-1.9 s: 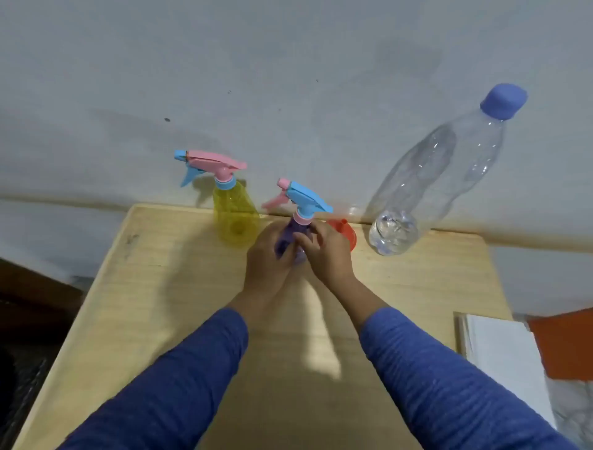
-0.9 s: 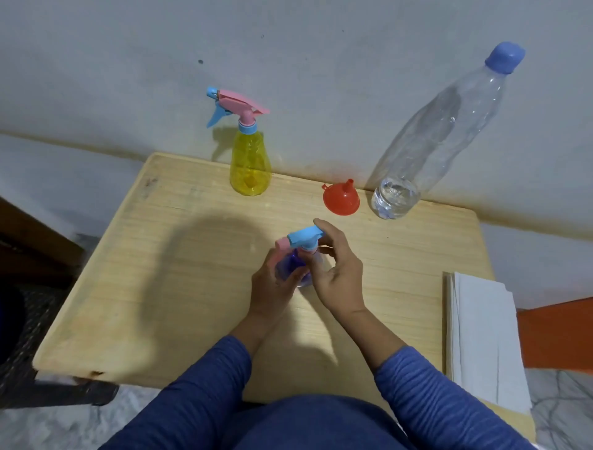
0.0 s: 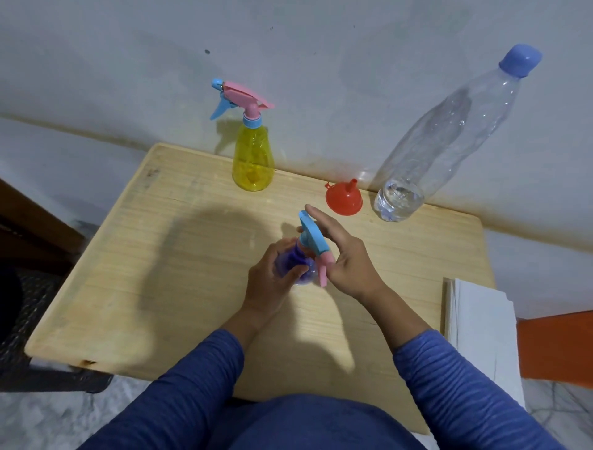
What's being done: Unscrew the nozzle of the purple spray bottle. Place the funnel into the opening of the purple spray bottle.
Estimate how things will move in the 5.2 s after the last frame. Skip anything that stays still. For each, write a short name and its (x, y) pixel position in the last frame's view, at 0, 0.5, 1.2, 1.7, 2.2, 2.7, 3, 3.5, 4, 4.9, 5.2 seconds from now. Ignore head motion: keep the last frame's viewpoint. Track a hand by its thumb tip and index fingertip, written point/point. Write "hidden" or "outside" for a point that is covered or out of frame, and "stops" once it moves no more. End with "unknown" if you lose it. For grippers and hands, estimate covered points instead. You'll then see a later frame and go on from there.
blue spray nozzle with pink trigger: (315, 238) (313, 239) (361, 179) (343, 255) stops
red funnel: (344, 198) (344, 198) (344, 198) (344, 198) (344, 197) (344, 198) (361, 205) (352, 201) (320, 218) (318, 234) (318, 234)
left hand: (308, 265)/(295, 242) (309, 265)/(297, 241) (307, 267)/(296, 244) (308, 268)/(297, 243) (308, 266)/(297, 244) (312, 266)/(298, 245) (310, 267)/(297, 248) (309, 266)/(298, 247) (309, 265)/(295, 246) (314, 269)/(291, 237) (268, 251)/(262, 231)
right hand: (308, 242)/(309, 206) (309, 246)/(308, 198) (357, 198)/(370, 172) (337, 266)/(355, 249) (332, 206)/(365, 190) (334, 210)/(356, 187) (359, 209)/(374, 186) (359, 207)/(371, 171) (328, 234)/(319, 207) (360, 210)/(352, 192) (358, 227)/(366, 214)

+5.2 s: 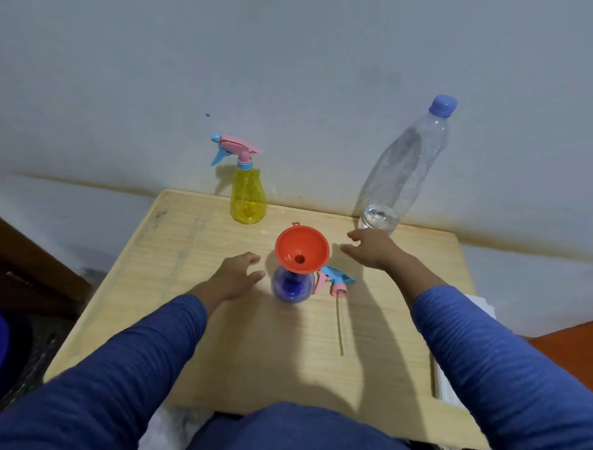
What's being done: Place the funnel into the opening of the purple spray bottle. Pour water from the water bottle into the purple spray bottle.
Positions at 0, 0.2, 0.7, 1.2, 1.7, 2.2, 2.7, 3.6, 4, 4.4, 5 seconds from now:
clear plastic water bottle: (403, 171) (403, 171) (403, 171) (408, 169) (407, 210) (414, 226) (414, 221) (425, 220) (405, 211) (380, 212) (390, 237)
blue bottle cap: (443, 106) (443, 106) (443, 106) (447, 108) (456, 148) (468, 162) (512, 197) (391, 320) stops
left hand: (264, 273)/(258, 256) (266, 236)/(259, 224) (397, 129)/(386, 103) (440, 158)/(432, 121) (435, 204)/(438, 156) (434, 219)/(444, 169) (434, 215)/(440, 163) (430, 211)/(435, 164) (403, 174)/(399, 148) (254, 224)/(253, 213) (299, 289)/(289, 265)
right hand: (341, 245)/(348, 234) (354, 240)/(369, 239) (457, 134)/(475, 144) (428, 110)/(449, 105) (444, 147)/(456, 136) (457, 168)/(453, 137) (489, 199)/(518, 187) (394, 232)/(474, 213) (377, 207)/(443, 155) (359, 225)/(359, 154) (381, 255)/(342, 207)

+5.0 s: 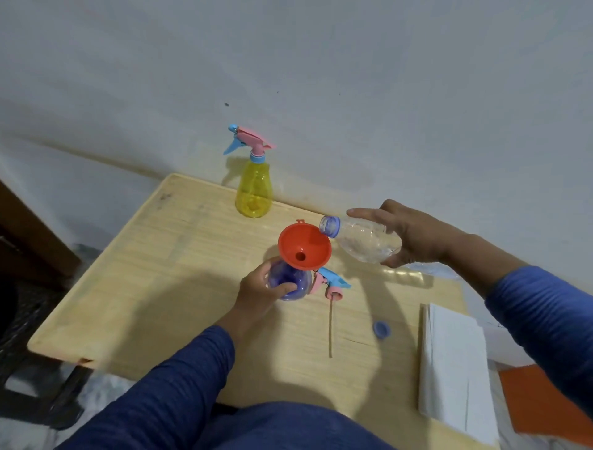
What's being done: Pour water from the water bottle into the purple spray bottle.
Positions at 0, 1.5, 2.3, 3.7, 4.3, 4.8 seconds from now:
clear plastic water bottle: (394, 245) (416, 233) (419, 225) (454, 249) stops
right hand: (381, 262)/(350, 210) (392, 252)/(351, 210) (393, 247)/(350, 211) (428, 244)/(527, 230) (313, 275)/(326, 254) (317, 263)/(318, 252)

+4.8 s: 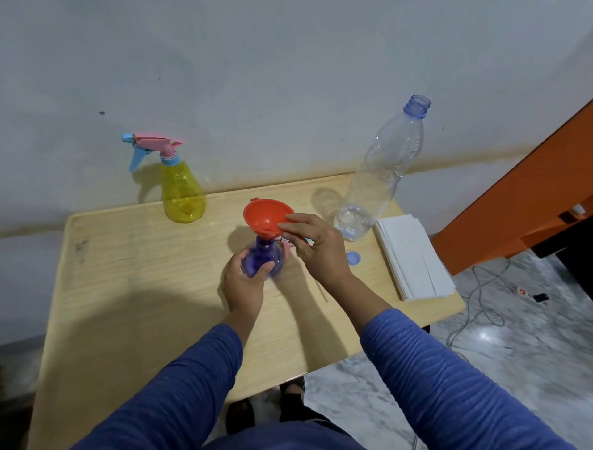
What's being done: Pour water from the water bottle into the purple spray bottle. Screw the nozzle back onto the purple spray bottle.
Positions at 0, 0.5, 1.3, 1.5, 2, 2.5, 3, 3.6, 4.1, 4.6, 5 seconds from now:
blue spray nozzle with pink trigger: (288, 246) (288, 246) (288, 246) (292, 240) (300, 249) (308, 259) (327, 145) (272, 179) (262, 219) (259, 223) (265, 223)
red funnel: (268, 218) (284, 187) (302, 200) (305, 222) stops
right hand: (287, 234)/(282, 224) (306, 189)/(300, 181) (308, 212)/(312, 199) (300, 233)/(317, 211) (305, 254)/(310, 235) (315, 263)/(317, 245) (318, 164)/(337, 146) (270, 198)/(291, 164) (260, 239)/(255, 200) (264, 239)/(251, 204) (257, 246)/(246, 204)

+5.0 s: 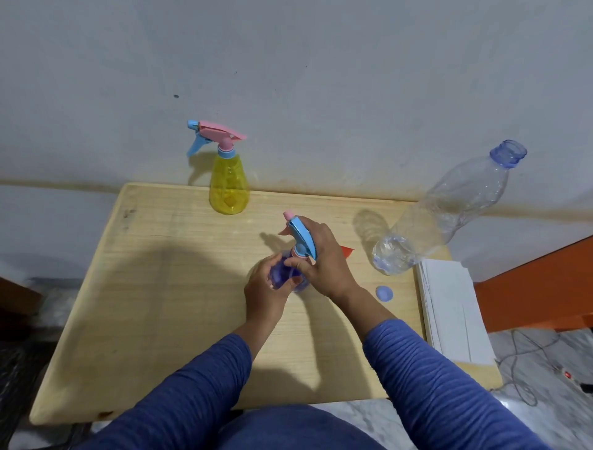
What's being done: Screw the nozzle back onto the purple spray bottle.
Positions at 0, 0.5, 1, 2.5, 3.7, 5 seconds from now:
purple spray bottle: (287, 272) (287, 271) (288, 272) (311, 269) (320, 305) (310, 277)
blue spray nozzle with pink trigger: (302, 237) (306, 240) (309, 239) (326, 211) (295, 242) (319, 242)
left hand: (300, 276)/(286, 255) (299, 277)/(285, 255) (300, 276)/(286, 253) (265, 275)/(250, 260) (212, 296)/(190, 287) (301, 287)/(288, 261)
right hand: (289, 259)/(289, 214) (289, 260)/(290, 219) (302, 260)/(293, 222) (310, 213)/(320, 176) (281, 242)/(270, 239) (302, 263)/(306, 233)

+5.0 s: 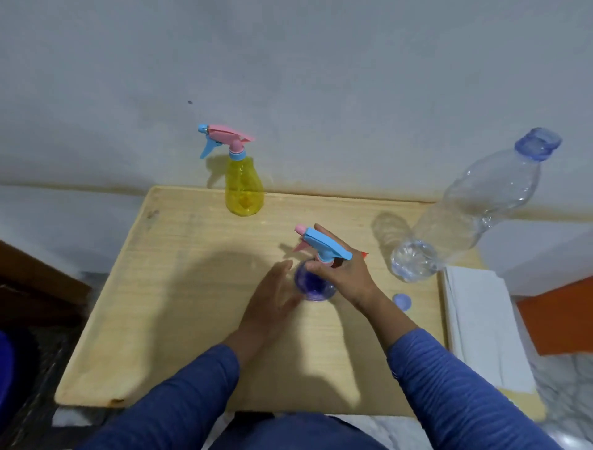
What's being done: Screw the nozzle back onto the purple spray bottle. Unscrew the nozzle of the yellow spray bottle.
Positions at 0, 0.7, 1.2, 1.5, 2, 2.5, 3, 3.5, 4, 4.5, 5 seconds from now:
purple spray bottle: (315, 281) (308, 266) (313, 195) (307, 190) (300, 195) stops
blue spray nozzle with pink trigger: (323, 244) (311, 232) (321, 147) (311, 152) (303, 162) stops
yellow spray bottle: (243, 185) (243, 185) (243, 185) (243, 185) (243, 185) (243, 185) (242, 184) (245, 191) (295, 257) (313, 279) (308, 278)
left hand: (305, 291)/(296, 263) (305, 285)/(299, 246) (315, 209)/(300, 185) (313, 204)/(300, 186) (310, 207)/(295, 192) (287, 216)/(275, 207) (234, 200)/(218, 186) (243, 193)/(230, 174) (294, 265)/(281, 240) (317, 294)/(302, 263) (318, 292)/(302, 261)
right hand: (307, 266)/(314, 235) (315, 268)/(325, 247) (321, 193)/(329, 180) (316, 190)/(321, 179) (312, 197)/(312, 182) (313, 217)/(318, 216) (248, 195)/(262, 173) (244, 185)/(258, 167) (295, 256)/(309, 231) (310, 269)/(349, 233) (316, 255)/(331, 232)

